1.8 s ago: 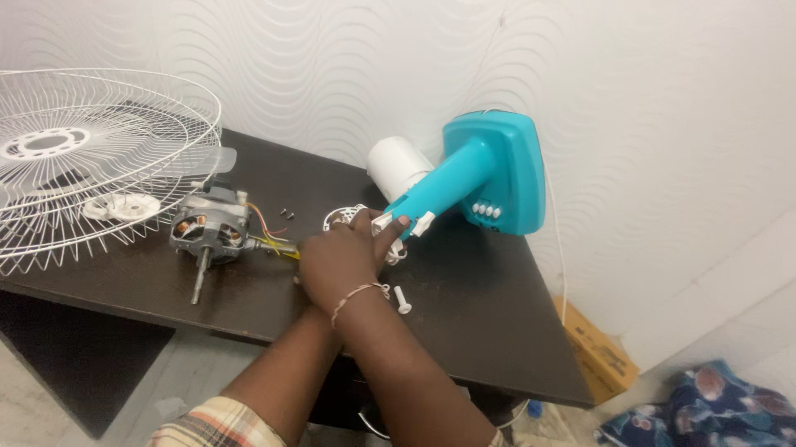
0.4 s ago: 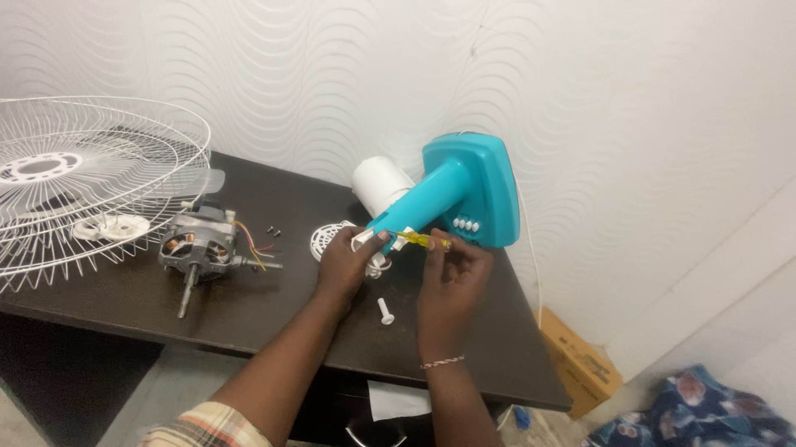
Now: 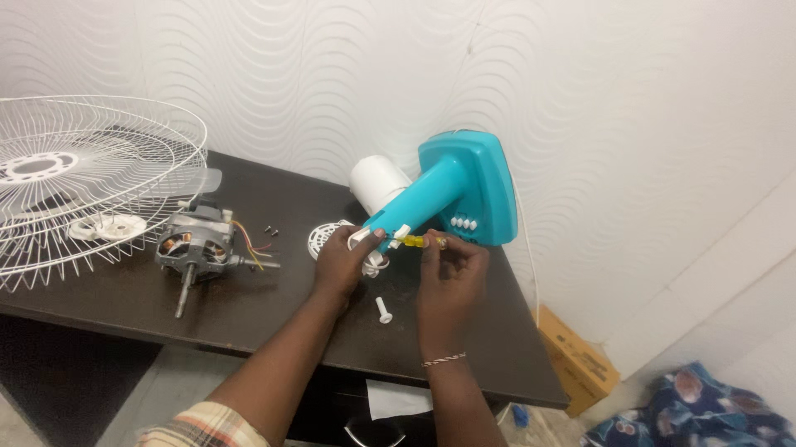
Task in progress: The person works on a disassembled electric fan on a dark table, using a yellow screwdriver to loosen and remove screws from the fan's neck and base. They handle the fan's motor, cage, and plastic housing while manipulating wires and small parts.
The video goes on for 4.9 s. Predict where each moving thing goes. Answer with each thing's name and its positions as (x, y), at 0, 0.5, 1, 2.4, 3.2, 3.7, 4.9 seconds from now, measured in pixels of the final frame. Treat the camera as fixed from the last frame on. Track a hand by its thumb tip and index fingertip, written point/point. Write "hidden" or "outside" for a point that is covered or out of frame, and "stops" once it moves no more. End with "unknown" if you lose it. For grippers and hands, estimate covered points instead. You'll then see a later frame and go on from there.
yellow screwdriver: (417, 241) (423, 231) (416, 244) (412, 246) stops
left hand: (380, 230)/(370, 233) (376, 231)/(365, 235) (374, 227)/(363, 227) (364, 224)/(362, 226) (365, 231)/(353, 226) stops
right hand: (428, 240)/(444, 240) (428, 232)/(444, 218) (419, 234)/(427, 227) (415, 252)/(436, 232) (404, 256)/(428, 234) (406, 256)/(419, 233) (414, 261)/(420, 240)

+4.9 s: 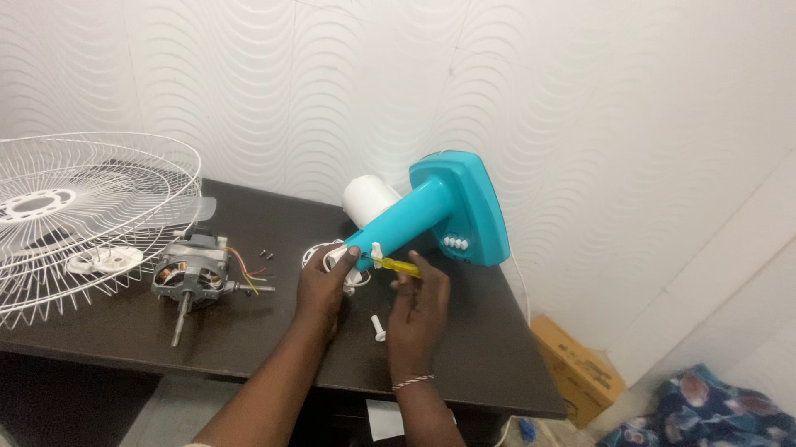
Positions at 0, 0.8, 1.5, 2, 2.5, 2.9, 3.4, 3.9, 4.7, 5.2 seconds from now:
yellow screwdriver: (394, 264) (385, 273) (387, 279) (387, 278) (391, 282) (384, 275) (382, 273) (387, 277) (403, 273) (399, 260)
right hand: (403, 280)/(409, 258) (391, 283)/(397, 261) (399, 274)/(378, 287) (382, 282)/(386, 272) (386, 289)/(389, 272) (389, 276)/(386, 288) (387, 277)/(380, 290) (382, 282)/(391, 270) (390, 273)/(404, 267) (395, 263)/(408, 250)

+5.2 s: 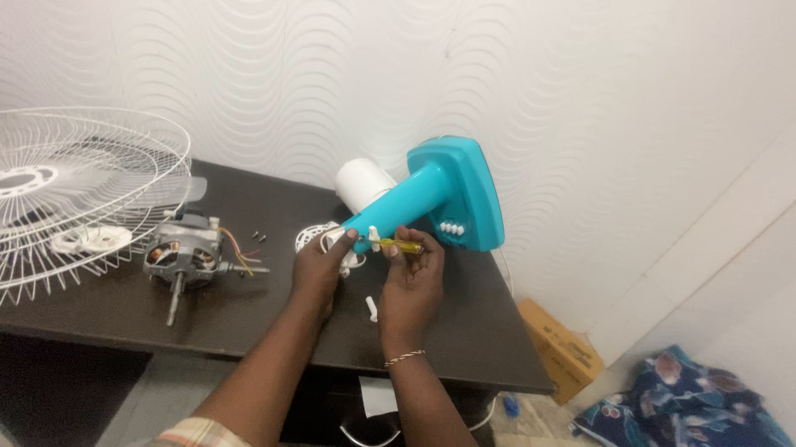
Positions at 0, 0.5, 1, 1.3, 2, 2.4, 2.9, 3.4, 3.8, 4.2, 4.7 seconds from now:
yellow screwdriver: (396, 245) (384, 262) (390, 259) (386, 258) (379, 256) (386, 260) (385, 263) (380, 260) (379, 259) (398, 252) (387, 263)
right hand: (391, 247)/(404, 235) (379, 273)/(385, 253) (391, 257)/(395, 256) (380, 258)/(386, 254) (380, 251)/(384, 258) (379, 263)/(388, 249) (380, 259)/(383, 260) (389, 258)/(373, 272) (378, 265)/(384, 249) (395, 248)/(397, 244) (382, 263)/(389, 259)

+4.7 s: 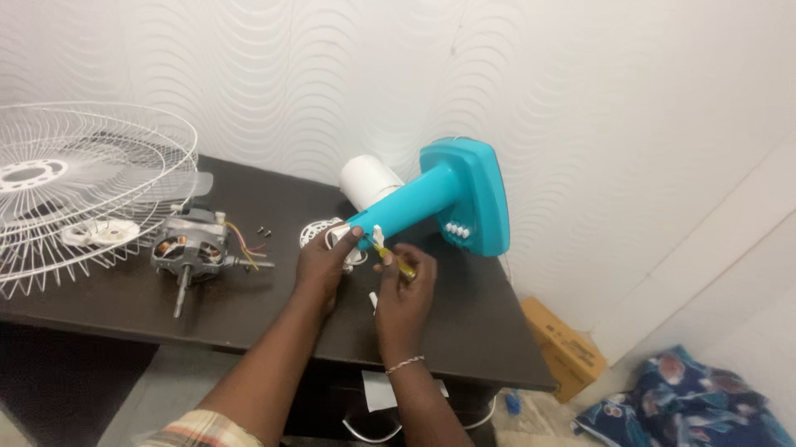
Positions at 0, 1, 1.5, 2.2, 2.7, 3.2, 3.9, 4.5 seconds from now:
right hand: (386, 260)/(394, 256) (385, 257)/(387, 248) (385, 259)/(395, 248) (380, 260)/(390, 251) (375, 262)/(378, 252) (401, 267)/(381, 270) (391, 253)/(384, 274) (384, 257)/(387, 253)

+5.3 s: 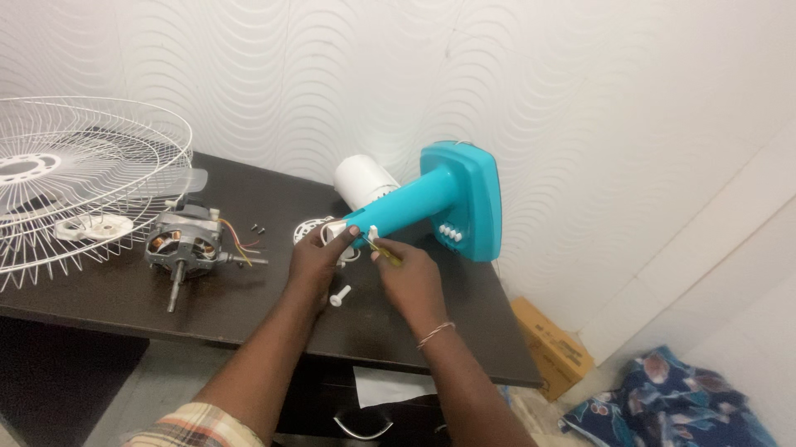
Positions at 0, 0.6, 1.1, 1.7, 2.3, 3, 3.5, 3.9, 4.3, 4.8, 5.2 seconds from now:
yellow screwdriver: (384, 252) (385, 271) (385, 279) (387, 289) (386, 291) (388, 296) (388, 297) (386, 297) (387, 296) (392, 290) (390, 291)
teal fan base with neck: (435, 194) (446, 205) (464, 213) (476, 227) (474, 233) (479, 239) (481, 241) (481, 243) (482, 244) (492, 256) (493, 255)
left hand: (355, 233)/(345, 231) (363, 238)/(352, 226) (382, 247)/(369, 218) (387, 264)/(384, 223) (388, 267)/(384, 224) (388, 231)/(381, 222) (393, 234)/(385, 222) (397, 232)/(392, 222) (397, 234)/(393, 220) (413, 243)/(398, 232) (415, 270)/(407, 226)
right hand: (376, 248)/(378, 238) (383, 276)/(386, 273) (373, 284)/(376, 275) (376, 285)/(371, 289) (375, 288)/(372, 293) (375, 289)/(373, 304) (375, 288)/(372, 304) (372, 289)/(370, 315) (374, 289)/(369, 308) (377, 282)/(369, 287) (379, 282)/(370, 289)

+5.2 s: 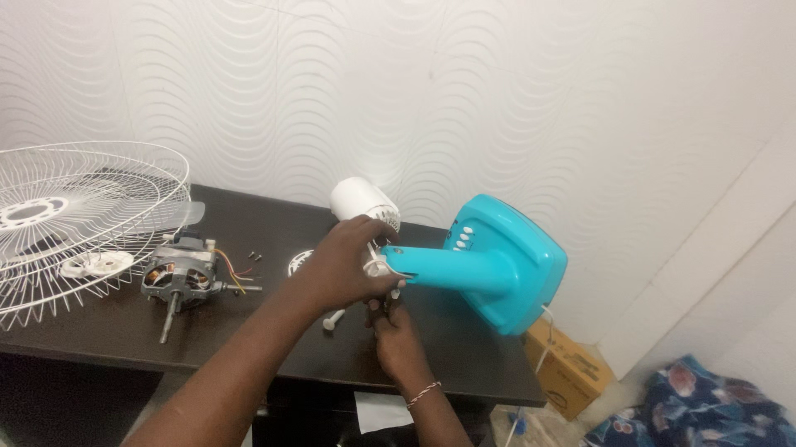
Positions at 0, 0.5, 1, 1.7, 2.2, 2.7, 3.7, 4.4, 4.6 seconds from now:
yellow screwdriver: (386, 307) (390, 304) (387, 296) (382, 273) (379, 267) (372, 271) (368, 270) stops
teal fan base with neck: (481, 268) (477, 257) (427, 211) (407, 203) stops
left hand: (402, 286)/(394, 242) (398, 286)/(393, 250) (358, 258)/(341, 245) (341, 253)/(334, 252) (335, 248)/(328, 257) (332, 245)/(328, 257) (332, 245)/(329, 263) (333, 242)/(321, 258) (334, 246)/(322, 260)
right hand: (373, 299)/(366, 305) (374, 307)/(388, 290) (373, 299)/(382, 284) (377, 275)/(386, 268) (371, 269)/(388, 253) (366, 275)/(376, 261) (364, 277)/(378, 253) (360, 278)/(372, 255) (358, 279)/(365, 260)

